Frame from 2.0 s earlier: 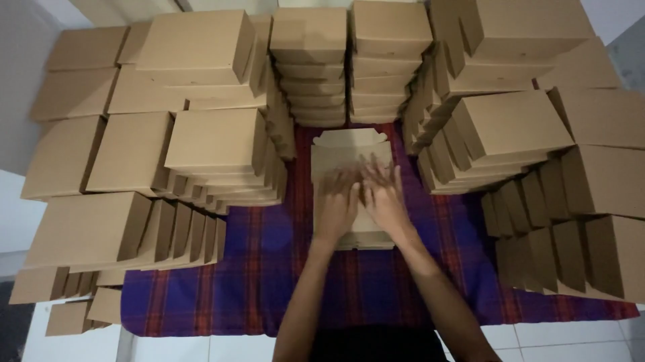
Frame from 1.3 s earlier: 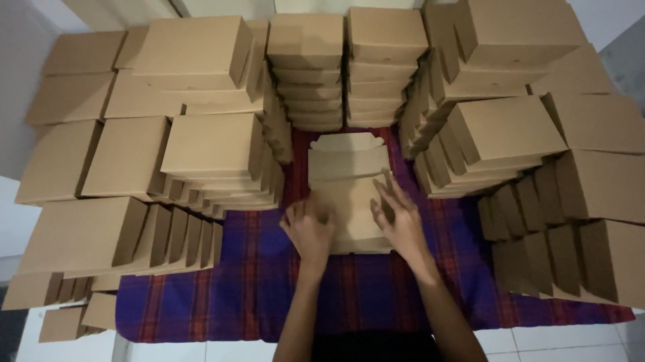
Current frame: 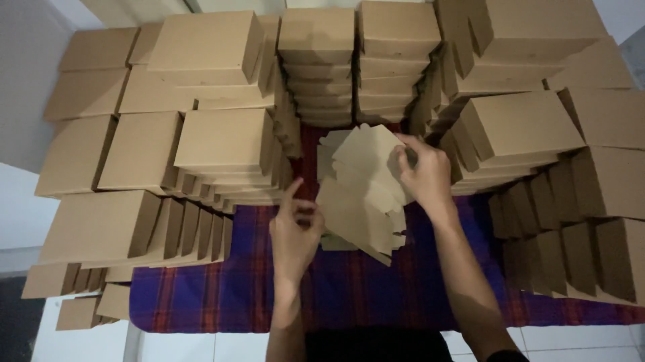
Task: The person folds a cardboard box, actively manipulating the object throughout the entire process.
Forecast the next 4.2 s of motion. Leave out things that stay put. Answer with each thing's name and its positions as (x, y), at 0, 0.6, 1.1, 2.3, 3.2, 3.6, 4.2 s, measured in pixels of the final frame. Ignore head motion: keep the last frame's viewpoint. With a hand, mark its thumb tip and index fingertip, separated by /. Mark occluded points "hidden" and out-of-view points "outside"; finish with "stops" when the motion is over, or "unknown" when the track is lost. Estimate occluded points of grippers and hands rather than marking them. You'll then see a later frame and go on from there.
flat brown cardboard box blank: (361, 191) (356, 197) (345, 197) stops
left hand: (317, 217)/(301, 181) (315, 203)/(307, 164) (356, 194)/(352, 180) (376, 200)/(377, 188) stops
right hand: (401, 150)/(395, 137) (398, 170)/(395, 167) (387, 194)/(387, 194) (381, 186)/(373, 176) (381, 182)/(373, 173) (392, 177)/(384, 163) (391, 177)/(385, 161)

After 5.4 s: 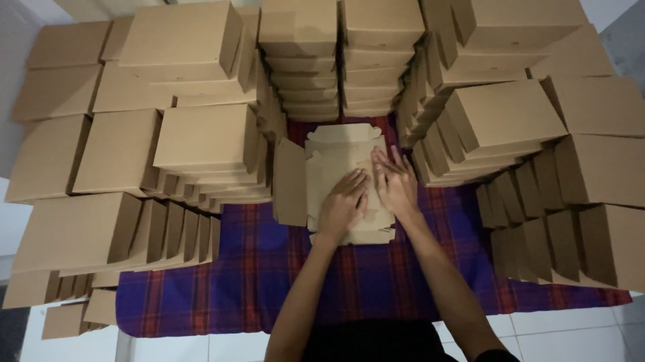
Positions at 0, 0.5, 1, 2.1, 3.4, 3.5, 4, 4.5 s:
left hand: (365, 191)/(369, 177) (367, 189)/(369, 178) (365, 191)/(367, 179) (364, 190)/(366, 177) (365, 192)/(368, 179) (366, 191)/(368, 176) (383, 177)/(369, 164) (390, 177)/(376, 163)
right hand: (378, 167)/(373, 155) (369, 173)/(364, 167) (367, 172)/(359, 163) (379, 163)/(375, 150) (380, 174)/(370, 167) (375, 178)/(369, 173) (378, 183)/(372, 175) (378, 183)/(376, 178)

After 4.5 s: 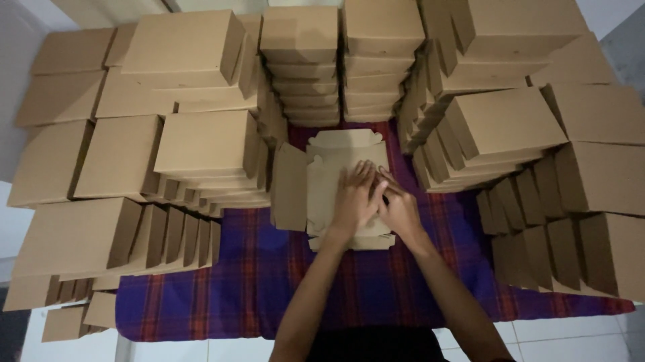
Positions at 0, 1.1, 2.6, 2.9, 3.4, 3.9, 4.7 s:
left hand: (388, 182)/(374, 168) (378, 178)/(370, 169) (389, 182)/(365, 167) (388, 175)/(372, 167) (384, 181)/(365, 176) (368, 189)/(355, 206) (386, 185)/(375, 171)

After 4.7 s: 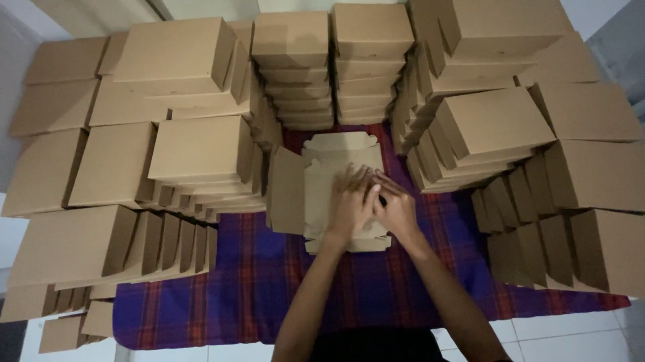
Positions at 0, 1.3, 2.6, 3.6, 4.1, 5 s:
left hand: (381, 186)/(370, 173) (331, 176)/(324, 162) (344, 198)/(336, 184) stops
right hand: (372, 187)/(371, 183) (358, 177)/(362, 155) (334, 190)/(332, 178) (352, 187)/(351, 174) (351, 186)/(349, 176) (353, 184)/(353, 170)

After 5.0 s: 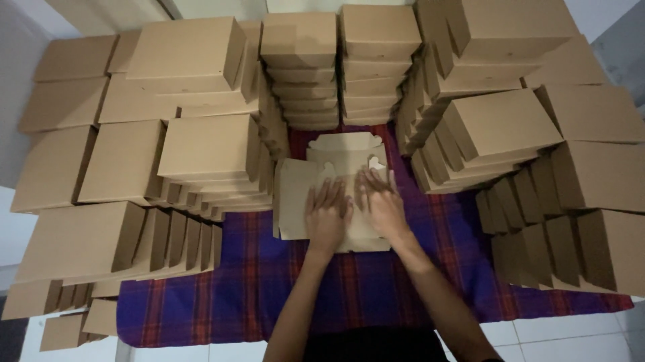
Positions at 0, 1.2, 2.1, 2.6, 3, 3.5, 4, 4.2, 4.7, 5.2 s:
left hand: (350, 198)/(344, 183) (350, 200)/(344, 183) (349, 202)/(342, 185) (350, 200)/(343, 184) (354, 191)/(349, 183) (355, 187)/(338, 176) (374, 191)/(361, 180) (359, 197)/(341, 182) (371, 198)/(358, 181) (388, 193)/(371, 175)
right hand: (360, 188)/(360, 174) (368, 190)/(365, 180) (348, 189)/(349, 186) (372, 195)/(369, 179) (367, 206)/(365, 186) (369, 205)/(366, 186) (371, 207)/(368, 193) (370, 204)/(366, 187) (371, 205)/(367, 191) (372, 207)/(367, 193)

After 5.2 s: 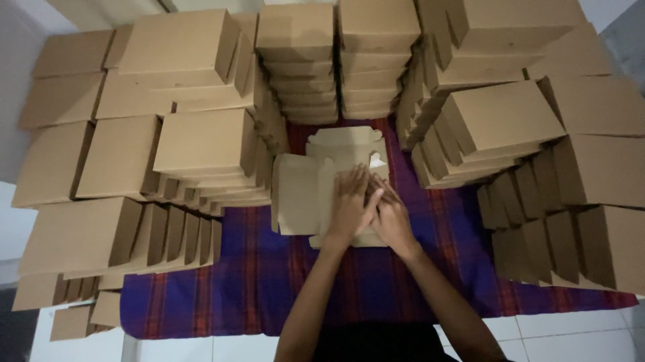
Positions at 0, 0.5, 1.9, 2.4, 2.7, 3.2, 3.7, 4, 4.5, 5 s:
flat brown cardboard box blank: (333, 196) (333, 198) (335, 201) (335, 199) (335, 197) (333, 197) (335, 199) (335, 199) (346, 202) (348, 202)
left hand: (385, 189)/(369, 170) (362, 188)/(345, 176) (381, 180)/(366, 182) (377, 183)/(356, 175) (367, 193)/(356, 179) (382, 182)/(369, 176) (355, 191)/(342, 186) (367, 187)/(354, 195) (347, 191)/(346, 186) (340, 184)/(337, 171)
right hand: (369, 203)/(364, 189) (369, 198)/(365, 186) (372, 202)/(368, 191) (374, 198)/(368, 187) (373, 195)/(365, 184) (373, 198)/(367, 186) (374, 198)/(366, 186) (374, 201)/(369, 189) (381, 198)/(380, 186) (360, 203)/(355, 192)

